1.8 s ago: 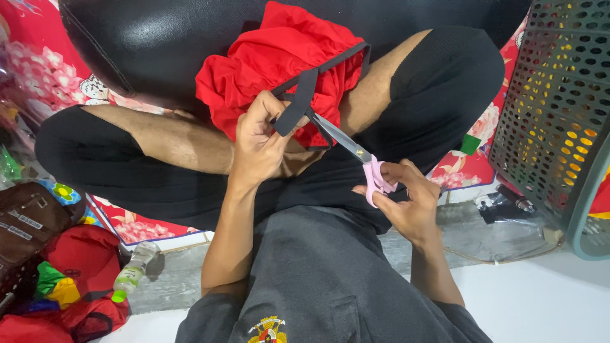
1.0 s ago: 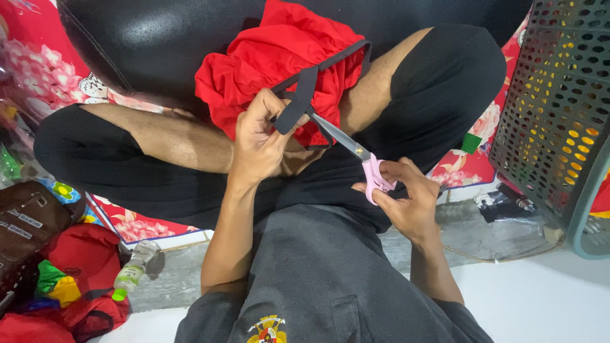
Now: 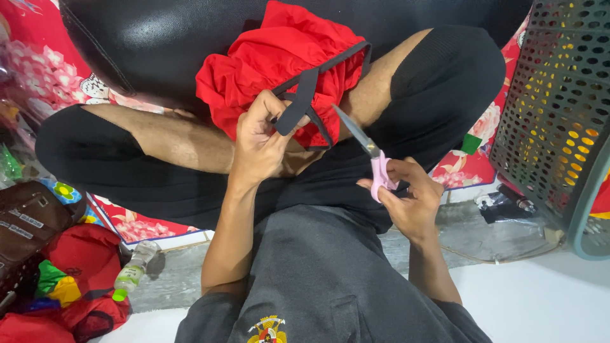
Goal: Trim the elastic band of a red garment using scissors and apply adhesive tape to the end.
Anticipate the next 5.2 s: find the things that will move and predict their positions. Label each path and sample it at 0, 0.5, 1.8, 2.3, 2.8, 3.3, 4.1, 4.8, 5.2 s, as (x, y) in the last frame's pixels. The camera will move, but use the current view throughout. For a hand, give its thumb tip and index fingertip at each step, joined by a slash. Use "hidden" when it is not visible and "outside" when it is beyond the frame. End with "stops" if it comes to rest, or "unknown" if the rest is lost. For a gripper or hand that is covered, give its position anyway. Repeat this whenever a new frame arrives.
pink-handled scissors: (371, 148) (407, 130) (394, 73) (369, 155) (364, 157) (369, 154) (364, 157) (562, 127) (521, 100)
red garment with black elastic band: (283, 73) (282, 76) (270, 85) (272, 84) (274, 82) stops
left hand: (306, 115)/(290, 127) (306, 119)/(287, 123) (310, 128)/(295, 134) (307, 126)/(290, 131) (309, 125)/(290, 132) (308, 125)/(290, 131) (314, 124)/(293, 133) (291, 119)/(271, 124) (277, 119)/(266, 115)
right hand: (368, 180)/(385, 166) (365, 172)/(393, 156) (341, 119)/(371, 106) (365, 196)/(383, 171) (362, 196)/(378, 176) (361, 190)/(379, 171) (362, 191)/(378, 172) (508, 143)/(518, 156) (484, 117)/(496, 128)

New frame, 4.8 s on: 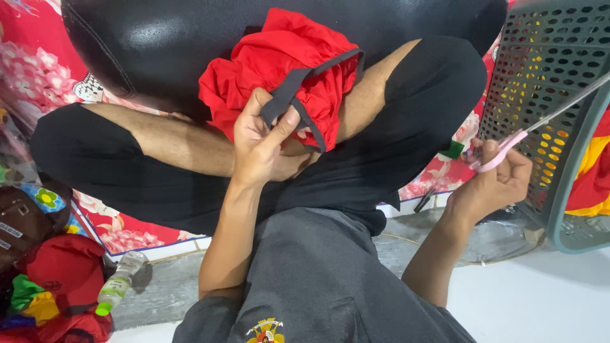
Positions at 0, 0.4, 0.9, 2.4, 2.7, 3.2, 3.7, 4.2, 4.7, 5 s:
pink-handled scissors: (537, 125) (498, 104) (481, 20) (471, 18) (471, 18) (471, 18) (471, 18) (471, 18) (473, 19) (570, 43)
red garment with black elastic band: (282, 78) (284, 78) (291, 76) (295, 67) (294, 63) (298, 62) (300, 60) (296, 70) (304, 68) (303, 67)
left hand: (296, 115)/(276, 120) (283, 114)/(272, 111) (286, 124)/(251, 87) (309, 123)/(278, 74) (314, 123)/(278, 64) (319, 121)/(332, 93) (327, 116)/(323, 96) (325, 122)/(319, 102) (317, 111)/(321, 96) (322, 111)/(324, 97)
right hand: (491, 140)/(500, 153) (467, 120)/(478, 131) (480, 50)/(489, 55) (310, 135)/(316, 110) (311, 130)/(315, 118) (317, 124)/(331, 115) (341, 107)/(335, 107) (456, 65)/(459, 50) (462, 64)/(465, 83) (496, 84)/(517, 80)

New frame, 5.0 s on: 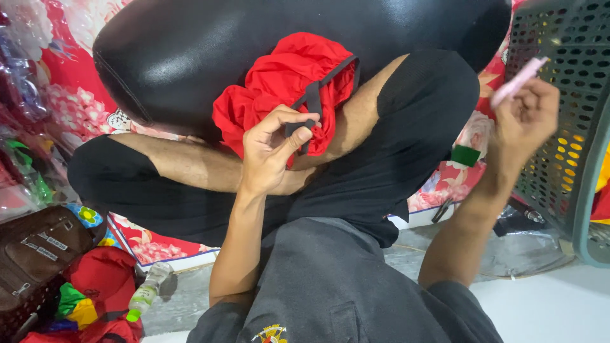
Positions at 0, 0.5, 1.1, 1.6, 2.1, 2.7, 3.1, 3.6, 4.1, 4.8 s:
pink-handled scissors: (545, 52) (372, 153) (364, 159) (364, 159) (365, 161) (365, 161) (365, 161) (372, 157) (365, 162) (367, 161)
right hand: (498, 90)/(519, 85) (377, 194)/(389, 173) (378, 197)/(385, 183) (378, 195)/(385, 181) (373, 197)/(381, 182) (376, 196)/(383, 181) (376, 194)/(385, 180) (381, 191)/(388, 181) (379, 195)/(382, 182) (378, 193)/(382, 181)

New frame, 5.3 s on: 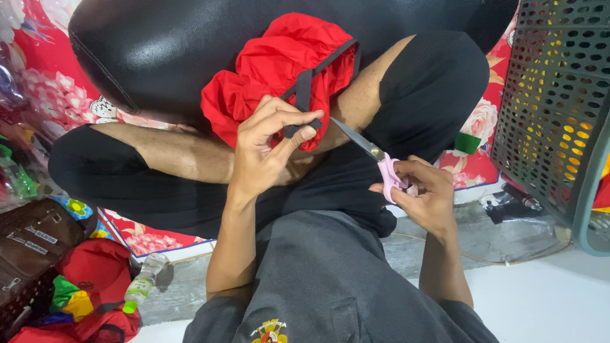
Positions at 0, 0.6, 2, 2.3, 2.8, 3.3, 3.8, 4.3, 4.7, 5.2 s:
pink-handled scissors: (376, 152) (371, 156) (523, 11) (452, 5) (447, 4) stops
red garment with black elastic band: (280, 78) (282, 77) (274, 106) (242, 120) (244, 115) (249, 110) (219, 203) (208, 267) (228, 286) (280, 283)
left hand: (316, 130)/(319, 115) (314, 130)/(317, 115) (265, 164)/(263, 155) (230, 155)/(237, 160) (256, 138)/(255, 132) (278, 132)/(279, 127) (206, 204)/(210, 205) (218, 293)/(215, 290) (243, 292)/(237, 294) (278, 282)/(271, 285)
right hand: (381, 184)/(389, 175) (379, 187)/(388, 176) (497, 51)/(527, 52) (473, 39)/(474, 36) (328, 145)/(356, 136) (325, 140)/(335, 116) (263, 195)/(264, 205) (254, 257)/(254, 260) (269, 296)/(264, 285) (303, 300)/(292, 292)

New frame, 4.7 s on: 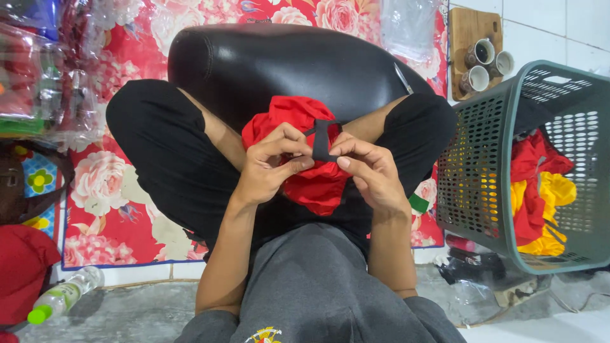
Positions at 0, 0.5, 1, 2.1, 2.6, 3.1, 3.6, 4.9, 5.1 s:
red garment with black elastic band: (303, 152) (343, 159) (370, 144) (369, 125) (318, 93) (306, 89) (314, 83) (423, 80) (431, 78)
left hand: (313, 162)/(314, 152) (337, 166)/(331, 168) (351, 155)/(346, 157) (369, 133)/(357, 129) (322, 106)/(327, 91) (319, 96)/(315, 90) (330, 91)/(326, 83) (430, 107)/(427, 101) (436, 107)/(436, 98)
right hand: (338, 160)/(330, 159) (362, 168)/(352, 166) (381, 149)/(379, 148) (392, 131)/(385, 129) (339, 113)/(329, 111) (331, 105)/(323, 106) (334, 99)/(330, 97) (446, 177)/(448, 180) (451, 128)/(467, 116)

